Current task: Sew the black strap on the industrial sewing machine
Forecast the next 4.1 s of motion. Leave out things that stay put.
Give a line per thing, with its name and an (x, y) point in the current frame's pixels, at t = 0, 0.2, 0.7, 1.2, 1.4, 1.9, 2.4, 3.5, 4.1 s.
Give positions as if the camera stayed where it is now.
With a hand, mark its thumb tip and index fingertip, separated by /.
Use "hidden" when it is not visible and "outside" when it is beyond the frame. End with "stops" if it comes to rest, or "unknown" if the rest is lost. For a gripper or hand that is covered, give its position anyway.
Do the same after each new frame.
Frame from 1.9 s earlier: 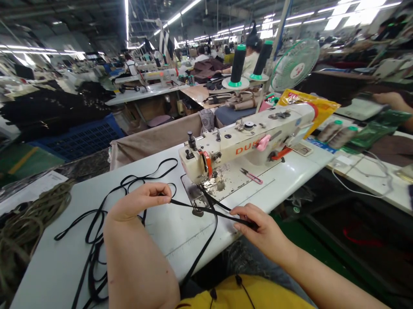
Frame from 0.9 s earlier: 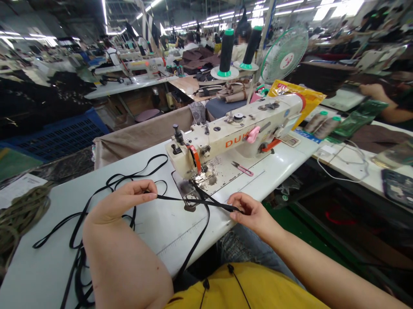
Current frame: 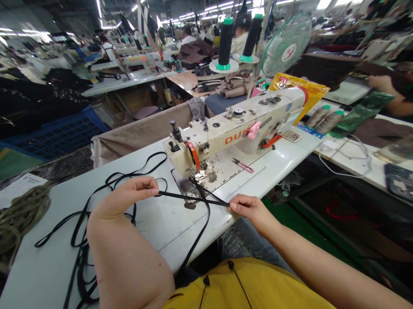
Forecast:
long black strap: (174, 196) (175, 196) (172, 196) (169, 195) (168, 194) (111, 190) (100, 213) (113, 211) (111, 212)
left hand: (159, 190)/(155, 194) (160, 190)/(155, 193) (157, 189)/(152, 194) (155, 188)/(149, 195) (155, 188)/(148, 193) (73, 184)/(47, 191) (167, 186)/(168, 189) (159, 180)/(159, 178) (152, 179)/(156, 179)
right hand: (228, 204)/(230, 210) (229, 203)/(230, 210) (229, 203)/(230, 210) (229, 202)/(232, 211) (228, 204)/(230, 213) (228, 212)/(222, 207) (229, 208)/(225, 208) (244, 166)/(245, 164) (245, 166)/(245, 165)

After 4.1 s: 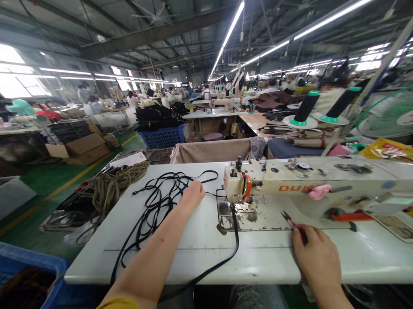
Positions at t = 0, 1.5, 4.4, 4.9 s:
long black strap: (169, 197) (166, 197) (136, 210) (136, 210)
left hand: (201, 190)/(203, 191) (193, 191)/(192, 193) unknown

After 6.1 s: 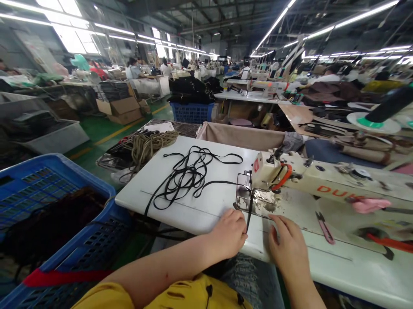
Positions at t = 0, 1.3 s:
long black strap: (194, 176) (207, 174)
left hand: (248, 237)/(245, 231) outside
right hand: (274, 226)/(269, 214) (252, 220)/(249, 211)

